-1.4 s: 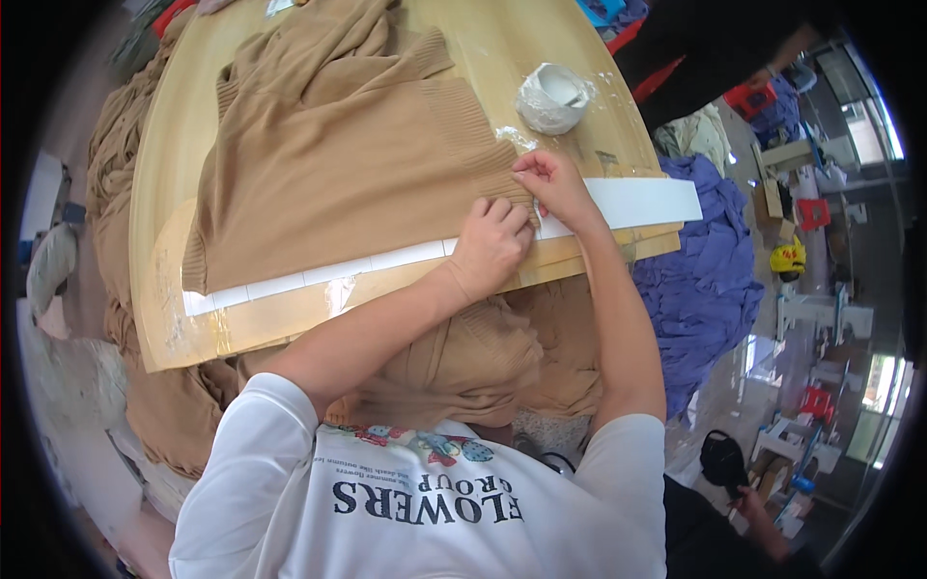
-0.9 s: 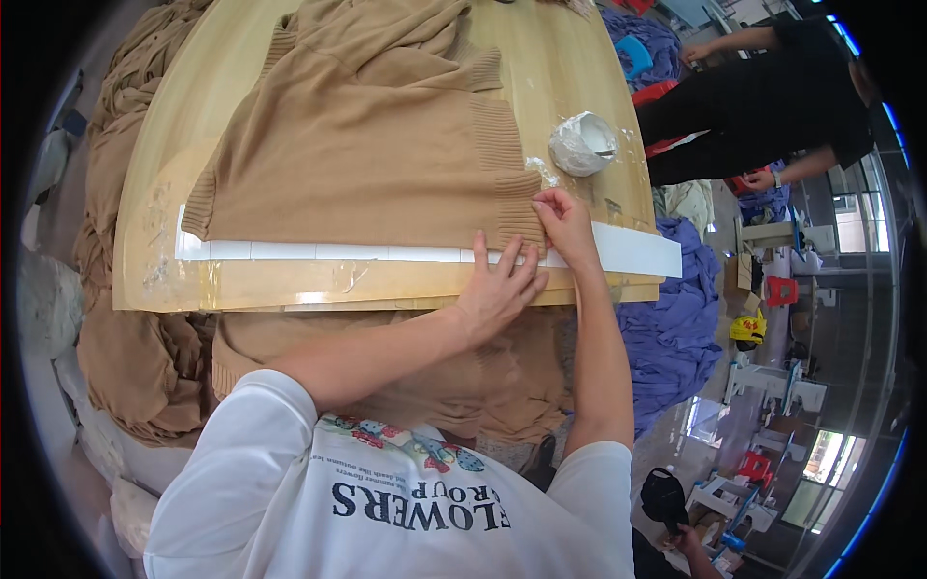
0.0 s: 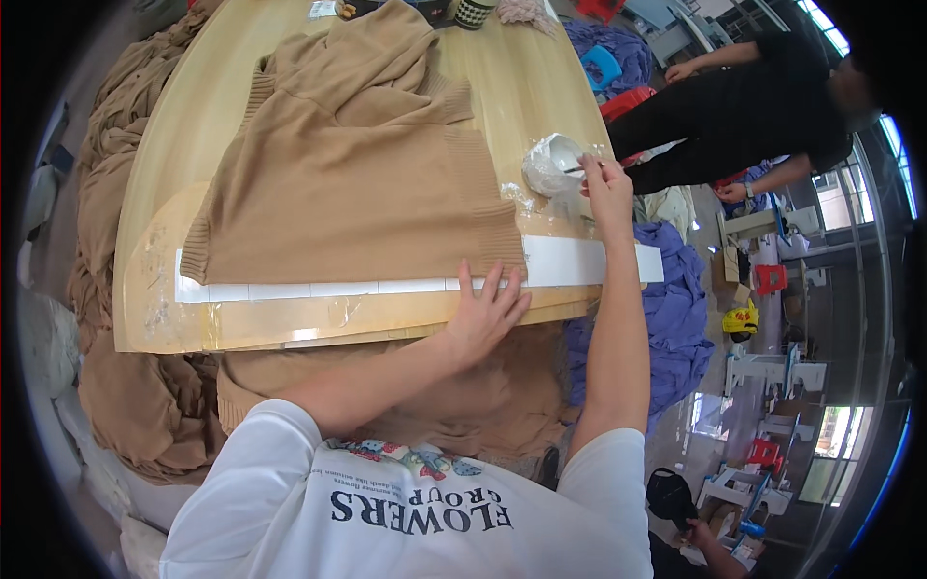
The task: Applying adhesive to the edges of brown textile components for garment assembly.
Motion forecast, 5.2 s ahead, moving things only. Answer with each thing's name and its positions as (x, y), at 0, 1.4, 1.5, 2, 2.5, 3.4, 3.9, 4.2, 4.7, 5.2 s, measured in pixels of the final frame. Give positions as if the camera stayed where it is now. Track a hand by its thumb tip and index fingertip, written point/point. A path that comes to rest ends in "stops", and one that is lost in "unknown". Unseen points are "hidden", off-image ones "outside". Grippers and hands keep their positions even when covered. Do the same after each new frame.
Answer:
brown knit sweater: (355, 188) (355, 188) (355, 188) (355, 188) (355, 188) (360, 172) (90, 239) (109, 376) (116, 413) (116, 413)
brown knit sweater: (413, 398) (413, 398) (413, 398) (413, 398) (413, 398) (413, 398) (413, 398) (413, 398) (323, 390) (321, 407)
thin glue applicator stick: (582, 168) (468, 268) (453, 268) (346, 264) (266, 262) hidden hidden hidden hidden hidden
left hand: (503, 324)/(527, 295) (489, 302)/(504, 280) (483, 294)/(500, 275) (529, 315)/(535, 292) (538, 319)/(540, 294) (308, 119)/(300, 86) unknown
right hand: (595, 157)/(589, 162) (472, 267)/(478, 263) (445, 268)/(453, 262) (345, 266)/(350, 257) (263, 265)/(267, 256) (555, 194)/(590, 154) (490, 268)/(484, 238) (353, 421)/(334, 395) (375, 460)/(365, 452) (355, 516)/(342, 510)

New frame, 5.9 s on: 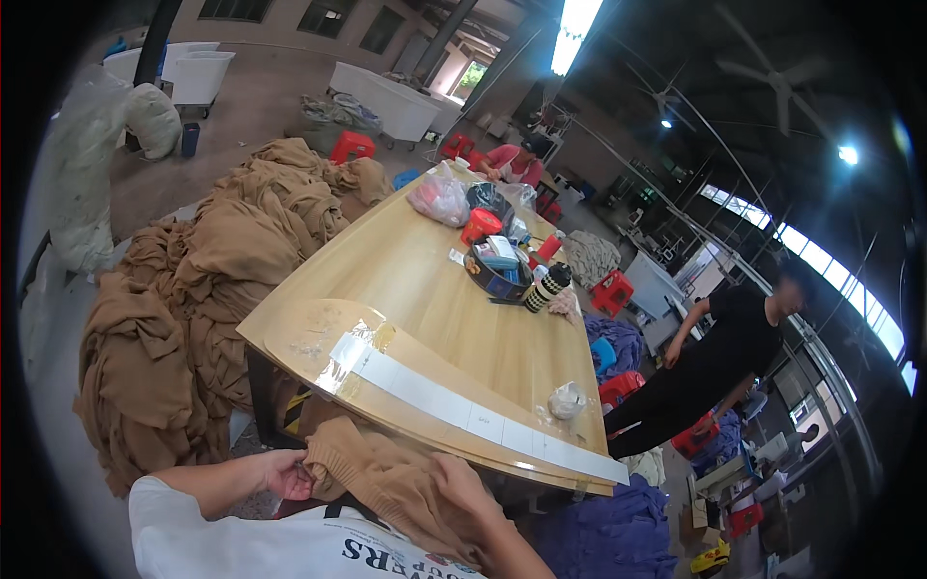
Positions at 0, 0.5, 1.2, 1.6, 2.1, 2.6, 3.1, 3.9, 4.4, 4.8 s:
brown knit sweater: (391, 478) (402, 481) (396, 474) (369, 455) (348, 448) (380, 439) (417, 446) (404, 461) (401, 465) (414, 458)
left hand: (312, 453)/(318, 473) (311, 422)/(311, 418) (324, 405)/(326, 403) (376, 487)/(387, 474) (328, 378)/(333, 353) (272, 290)/(276, 305) (333, 298)/(330, 317) (351, 352)/(347, 354) (338, 352)/(334, 350) (522, 467)/(530, 454)
right hand: (432, 472)/(433, 454) (484, 486)/(487, 485) (411, 437)/(409, 435) (344, 404)/(347, 400) (327, 379)/(327, 367) (460, 446)/(469, 440) (578, 443)/(578, 443) (532, 438)/(531, 443) (527, 445)/(528, 448) (535, 453)/(542, 450)

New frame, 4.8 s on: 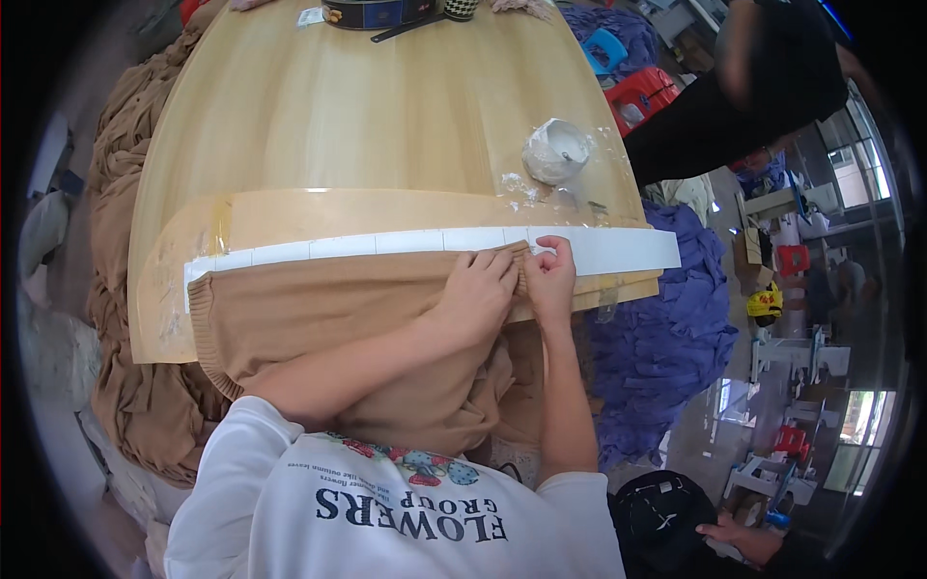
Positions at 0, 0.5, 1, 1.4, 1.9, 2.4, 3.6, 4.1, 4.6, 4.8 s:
brown knit sweater: (369, 318) (349, 316) (341, 327) (369, 321) stops
thin glue applicator stick: (571, 159) (571, 159) (571, 159) (576, 150) (581, 138) (561, 244) (411, 255) (325, 260) (252, 275) (251, 244)
left hand: (504, 303)/(513, 275) (516, 303)/(519, 266) (526, 325)/(528, 266) (525, 323)/(530, 268) (521, 319)/(531, 265) (520, 315)/(528, 267) (524, 281)/(531, 253) (544, 291)/(543, 257) (526, 276)/(529, 246) (555, 284)/(552, 252)
right hand: (528, 256)/(537, 246) (527, 255)/(537, 247) (383, 306)/(380, 276) (559, 155)/(571, 137) (593, 127)/(588, 133) (579, 244)/(585, 235) (411, 259)/(415, 249) (325, 266)/(327, 254) (252, 280)/(250, 271) (257, 240)/(261, 234)

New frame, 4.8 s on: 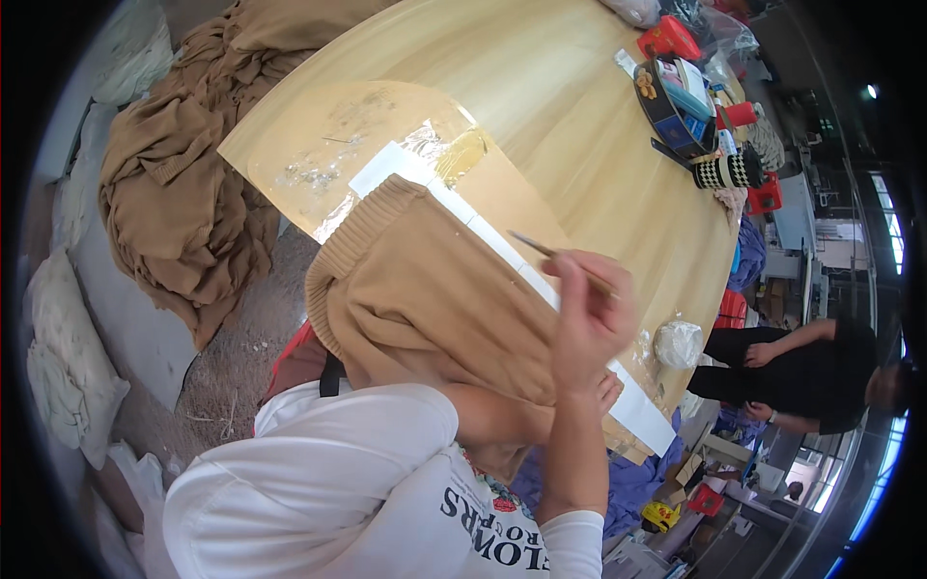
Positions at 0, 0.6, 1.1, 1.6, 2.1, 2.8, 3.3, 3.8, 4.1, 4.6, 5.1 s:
brown knit sweater: (435, 304) (435, 304) (461, 327) (581, 268) (553, 262) (686, 216) (537, 204) (562, 191) (541, 199) (539, 205) (563, 235)
thin glue applicator stick: (553, 256) (703, 368) (692, 364) stops
left hand: (599, 412)/(615, 392) (267, 283)/(263, 267) (401, 333)/(421, 320) (556, 408)/(558, 409) (592, 213)/(606, 216) unknown
right hand: (563, 263)/(571, 262) (710, 378)/(707, 368) (505, 394)/(526, 309) (791, 208)/(819, 180) (567, 327)/(603, 285) (808, 375)/(817, 366) (524, 328)/(527, 320) (628, 375)/(637, 350) (597, 385)/(607, 360) (590, 393)/(598, 364) (612, 376)/(609, 373)

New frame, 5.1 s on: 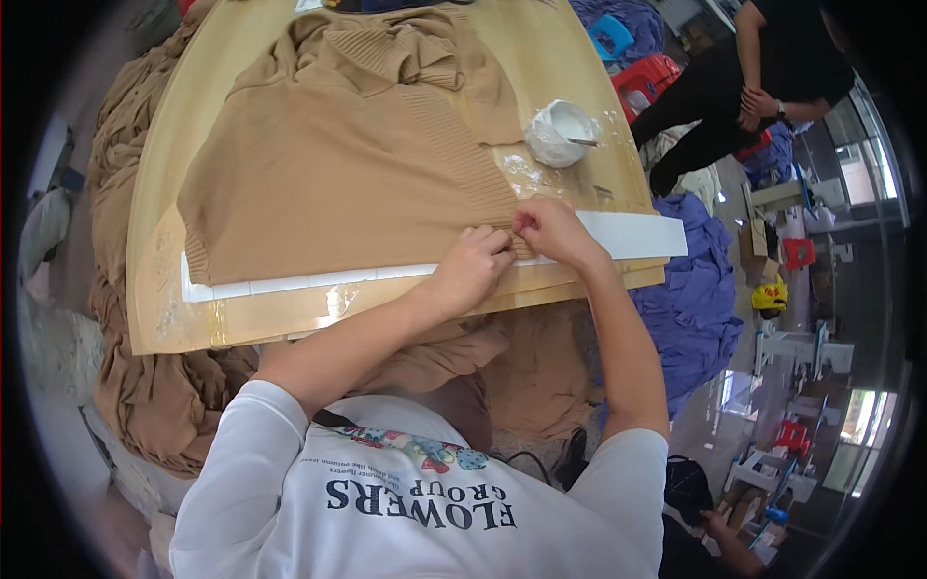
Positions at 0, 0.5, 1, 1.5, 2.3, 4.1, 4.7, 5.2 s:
thin glue applicator stick: (582, 142) (582, 142) (582, 142) (579, 145) (583, 199) (302, 250) (234, 257) (596, 117)
left hand: (500, 272)/(513, 261) (497, 272)/(524, 252) (516, 313)/(528, 258) (514, 303)/(532, 268) (514, 298)/(533, 260) (545, 286)/(545, 257) (557, 286)/(559, 254) (439, 188)/(435, 109)
right hand: (527, 228)/(521, 228) (522, 228)/(520, 222) (523, 229)/(521, 222) (572, 151)/(574, 139) (619, 198)/(613, 196) (320, 252)/(325, 241) (260, 246)/(261, 239) (608, 117)/(621, 107)

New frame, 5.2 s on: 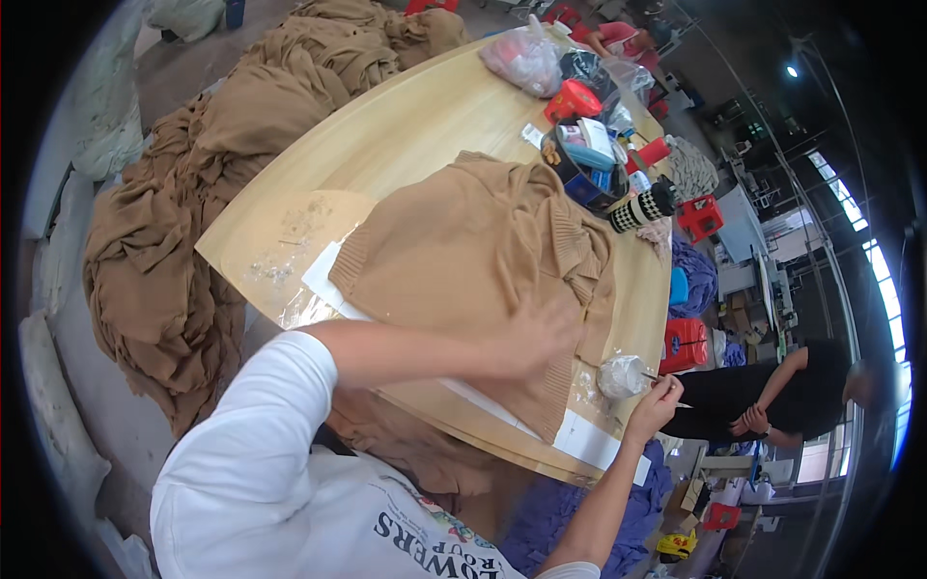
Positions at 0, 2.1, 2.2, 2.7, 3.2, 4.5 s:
brown knit sweater: (413, 449) (381, 414) (371, 416) (355, 414) (336, 434) (375, 447)
left hand: (539, 364)/(577, 316) (296, 358)/(305, 356) (298, 366)/(308, 361) (279, 376)/(294, 367) (316, 482)/(322, 472) (352, 410)/(358, 417)
right hand: (659, 379)/(668, 375) (395, 437)/(394, 425) (397, 434)/(397, 428) (408, 451)/(408, 446) (362, 445)/(347, 410) (336, 465)/(341, 464)

